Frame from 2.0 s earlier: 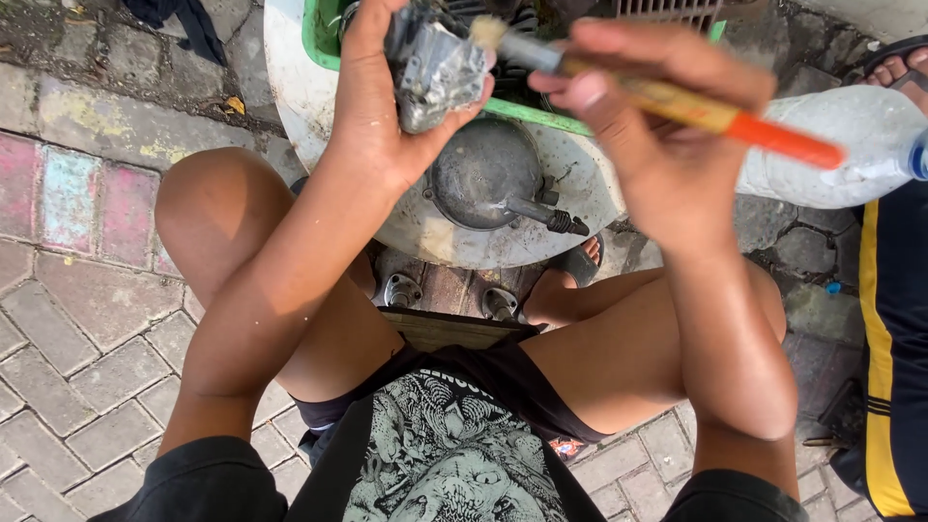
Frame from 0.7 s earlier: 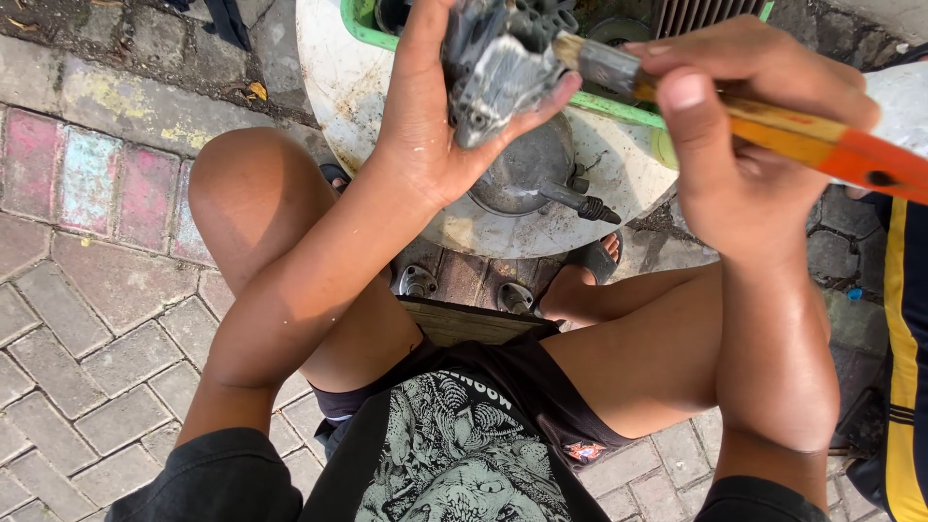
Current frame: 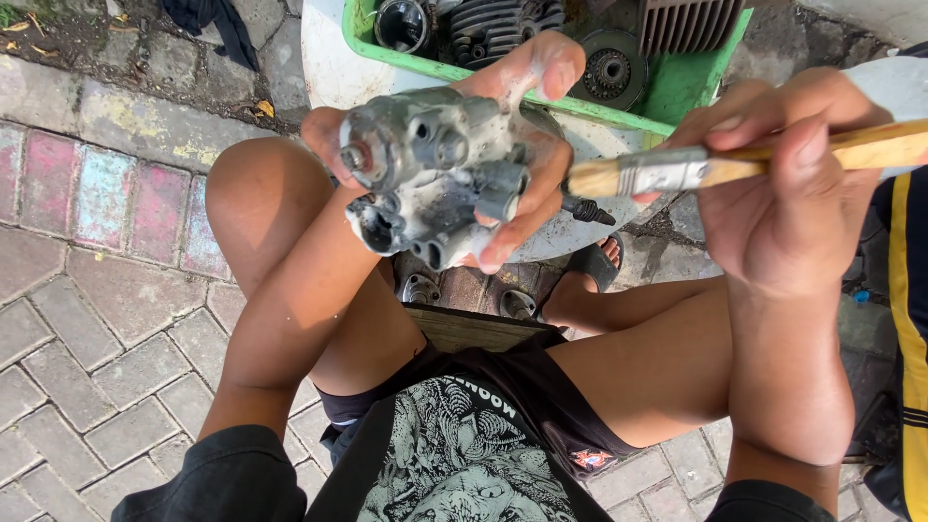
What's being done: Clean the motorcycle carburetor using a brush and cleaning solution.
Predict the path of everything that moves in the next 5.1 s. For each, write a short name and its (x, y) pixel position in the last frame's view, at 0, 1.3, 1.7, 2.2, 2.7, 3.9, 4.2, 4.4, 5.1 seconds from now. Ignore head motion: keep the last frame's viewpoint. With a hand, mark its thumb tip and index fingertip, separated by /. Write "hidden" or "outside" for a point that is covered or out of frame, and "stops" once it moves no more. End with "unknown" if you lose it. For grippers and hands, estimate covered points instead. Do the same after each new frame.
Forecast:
grey metal carburetor: (435, 171) (484, 152) (502, 156) (512, 135) (520, 106) (498, 81) (482, 78) (483, 78) (497, 87)
paintbrush with orange-tipped wooden handle: (768, 160) (710, 257) (711, 258) (740, 246) (712, 264) (697, 245) (688, 249) (698, 244) (717, 251)
left hand: (367, 171)/(542, 98) (416, 124)/(553, 68) (442, 168)/(561, 70) (509, 138)/(557, 52) (555, 136)/(538, 29) (549, 133)/(505, 1) (522, 109)/outside (520, 112)/(499, 2) (528, 127)/(511, 5)
right hand: (797, 132)/(733, 141) (593, 212)/(609, 189) (591, 197)/(597, 198) (661, 206)/(671, 207) (605, 195)/(611, 205) (596, 199)/(584, 189) (592, 214)/(584, 200) (597, 206)/(595, 190) (603, 225)/(600, 195)

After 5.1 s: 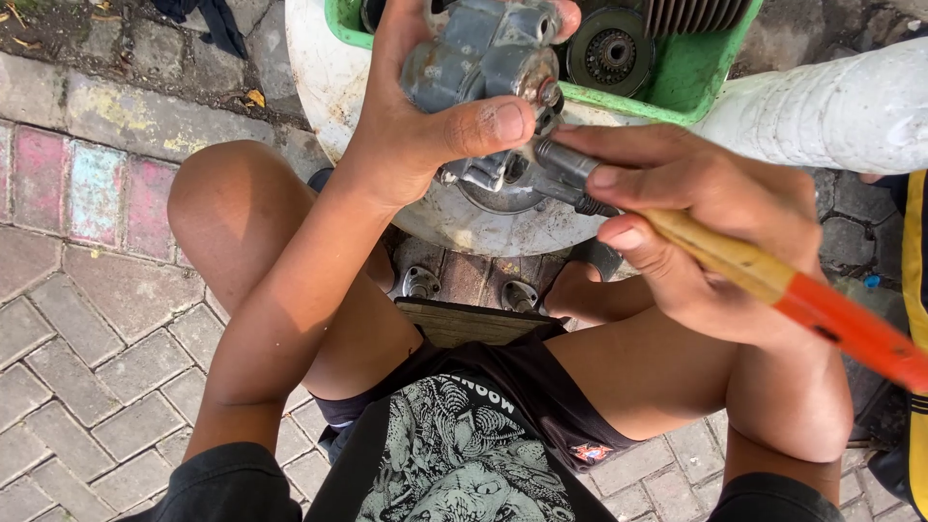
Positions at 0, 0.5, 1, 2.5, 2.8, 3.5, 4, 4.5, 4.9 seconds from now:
grey metal carburetor: (486, 80) (479, 79) (478, 81) (472, 84) (478, 102) (478, 83) (467, 85) (455, 79) (486, 107)
paintbrush with orange-tipped wooden handle: (725, 258) (718, 261) (707, 266) (724, 211) (731, 209) (624, 136) (575, 150) (552, 164) (651, 130)
left hand: (521, 122)/outside (511, 114)/outside (519, 116)/outside (499, 103)/outside (494, 90)/(486, 7) (547, 113)/(448, 8) (544, 112)/(428, 15) (523, 105)/outside (542, 147)/(443, 2)
right hand: (601, 229)/(599, 196) (603, 243)/(599, 232) (604, 248)/(579, 226) (612, 176)/(617, 159) (607, 206)/(592, 190) (543, 123)/(551, 126) (549, 136)/(543, 132) (540, 124)/(535, 131) (580, 87)/(597, 135)

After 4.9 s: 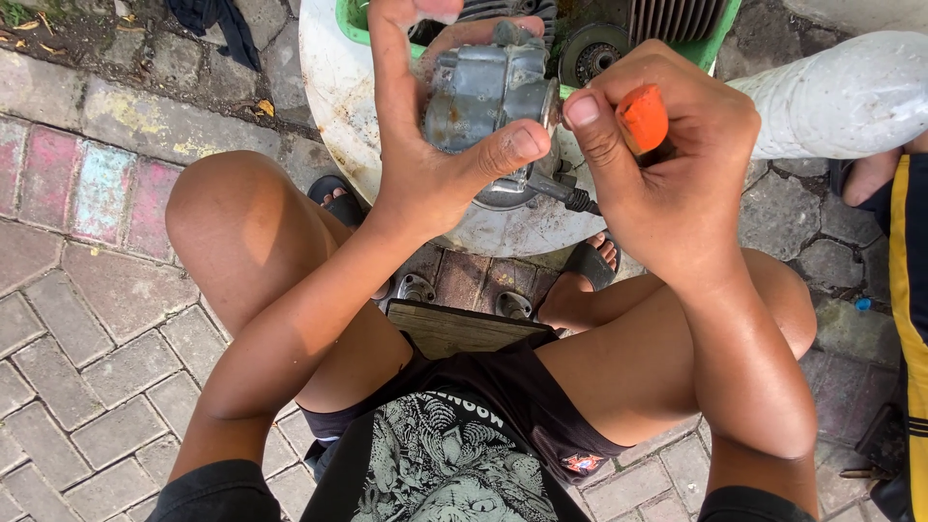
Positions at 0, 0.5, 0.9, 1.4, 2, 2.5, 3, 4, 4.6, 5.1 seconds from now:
grey metal carburetor: (489, 101) (493, 108) (509, 122) (513, 117) (500, 107) (502, 83) (491, 77) (485, 63) (473, 30) (476, 14)
paintbrush with orange-tipped wooden handle: (638, 128) (623, 180) (769, 166) (736, 239) (726, 201) (658, 192) (650, 205) (604, 230) (622, 134) (542, 55)
left hand: (539, 139)/(453, 7) (539, 151)/outside (481, 63)/(519, 39) (515, 66)/(538, 32) (486, 33)/(534, 34) (462, 5)/(515, 11) (436, 1)/(518, 17) outside/(492, 1) outside outside
right hand: (573, 87)/(589, 133) (588, 114)/(585, 138) (792, 104)/(710, 129) (629, 151)/(629, 188) (639, 113)/(645, 161) (613, 120)/(599, 124) (575, 148)/(576, 169) (523, 200)/(527, 174) (556, 66)/(544, 69) (482, 37)/(478, 44)

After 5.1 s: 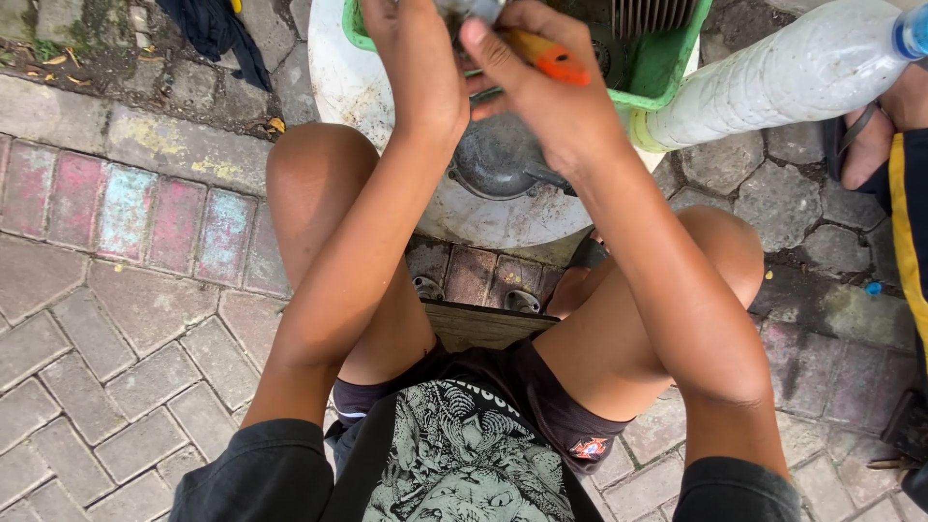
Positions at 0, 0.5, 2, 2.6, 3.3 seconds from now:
grey metal carburetor: (467, 15) (512, 25) (552, 101) (555, 61) (550, 64)
paintbrush with orange-tipped wooden handle: (529, 46) (608, 39) (690, 81) (809, 63) (811, 89)
left hand: outside outside (502, 51)/(590, 87) (510, 7)/outside (520, 27)/(548, 3)
right hand: (473, 31)/(470, 41) (547, 25)/(563, 57) (645, 1)/(619, 14) outside/(691, 53) outside/(679, 57)

